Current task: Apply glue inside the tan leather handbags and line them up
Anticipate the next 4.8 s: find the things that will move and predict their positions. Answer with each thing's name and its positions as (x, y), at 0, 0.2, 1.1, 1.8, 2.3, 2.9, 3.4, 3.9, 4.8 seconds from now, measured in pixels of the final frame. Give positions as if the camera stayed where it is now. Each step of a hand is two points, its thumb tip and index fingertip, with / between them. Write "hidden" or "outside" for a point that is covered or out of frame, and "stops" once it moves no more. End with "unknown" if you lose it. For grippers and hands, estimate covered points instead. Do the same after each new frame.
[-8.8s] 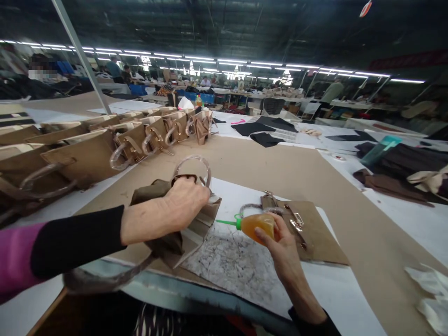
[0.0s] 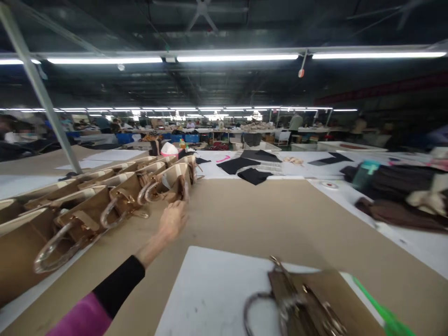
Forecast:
amber glue bottle with green nozzle: hidden outside hidden outside outside (381, 329) outside outside outside
tan leather handbag: (318, 306) (318, 306) (358, 304) outside outside outside outside outside outside
left hand: (186, 216)/(186, 209) (236, 283)/(234, 275) (344, 270)/(327, 272) outside outside outside outside outside unknown

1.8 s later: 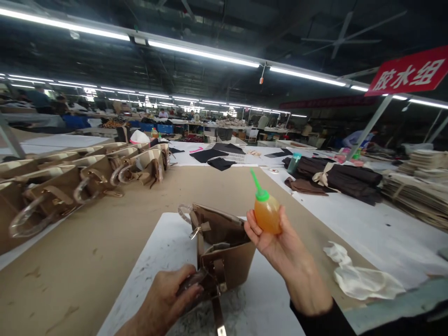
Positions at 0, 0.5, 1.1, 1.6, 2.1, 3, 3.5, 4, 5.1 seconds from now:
amber glue bottle with green nozzle: (267, 214) (258, 211) (242, 199) (244, 205) (246, 207) (246, 207) (244, 207) (242, 208) (238, 205)
tan leather handbag: (224, 252) (224, 250) (219, 249) (218, 247) (217, 249) (215, 247) (214, 247) (214, 247) (216, 243)
left hand: (199, 285)/(196, 284) (213, 239)/(218, 238) (203, 237)/(203, 232) (197, 241)/(217, 228) (193, 238)/(198, 232) unknown
right hand: (278, 205)/(261, 205) (268, 201)/(251, 204) (250, 188)/(240, 193) (250, 193)/(241, 198) (251, 195)/(243, 199) (249, 197)/(243, 199) (250, 197)/(242, 200) (246, 197)/(240, 199) (241, 193)/(236, 196)

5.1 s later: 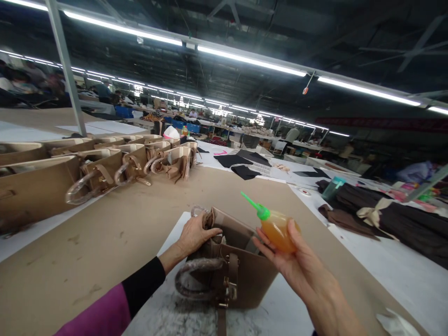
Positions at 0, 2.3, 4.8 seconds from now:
amber glue bottle with green nozzle: (280, 231) (300, 307) outside
tan leather handbag: (238, 264) outside hidden
left hand: (218, 229)/(209, 224) (210, 275)/(217, 263) unknown
right hand: (288, 218)/(275, 219) (302, 316)/(308, 287) outside

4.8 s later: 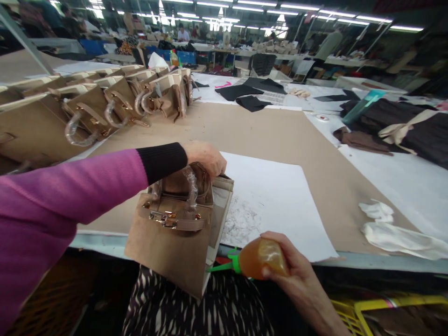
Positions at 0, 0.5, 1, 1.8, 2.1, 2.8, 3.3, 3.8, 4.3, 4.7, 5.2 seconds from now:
amber glue bottle with green nozzle: (262, 259) (293, 237) (286, 209) (256, 188) (256, 194) (253, 201) (252, 213) (253, 214) (248, 226) (254, 225) (251, 234)
tan leather handbag: hidden hidden (203, 173) (189, 192) (187, 194) (185, 198) stops
right hand: (260, 265)/(262, 241) (302, 245)/(293, 226) (291, 204)/(285, 202) (256, 185)/(262, 178) (256, 192)/(261, 185) (254, 197)/(256, 194) (253, 210)/(253, 204) (253, 211)/(254, 205) (251, 225)/(251, 215) (256, 220)/(254, 214) (253, 231)/(252, 224)

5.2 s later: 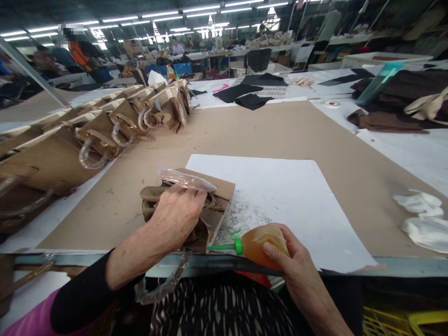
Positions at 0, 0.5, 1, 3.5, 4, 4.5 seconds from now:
amber glue bottle with green nozzle: (264, 246) (271, 228) (262, 220) (235, 131) (230, 149) (276, 158)
tan leather handbag: (192, 212) (189, 208) (188, 207) hidden (159, 191) (176, 189)
left hand: (192, 200)/(203, 194) (189, 190)/(200, 187) (187, 193)/(199, 188) unknown
right hand: (266, 243)/(265, 233) (272, 222)/(271, 214) (259, 220)/(266, 206) (251, 104)/(225, 126) (244, 126)/(219, 145) (293, 140)/(264, 148)

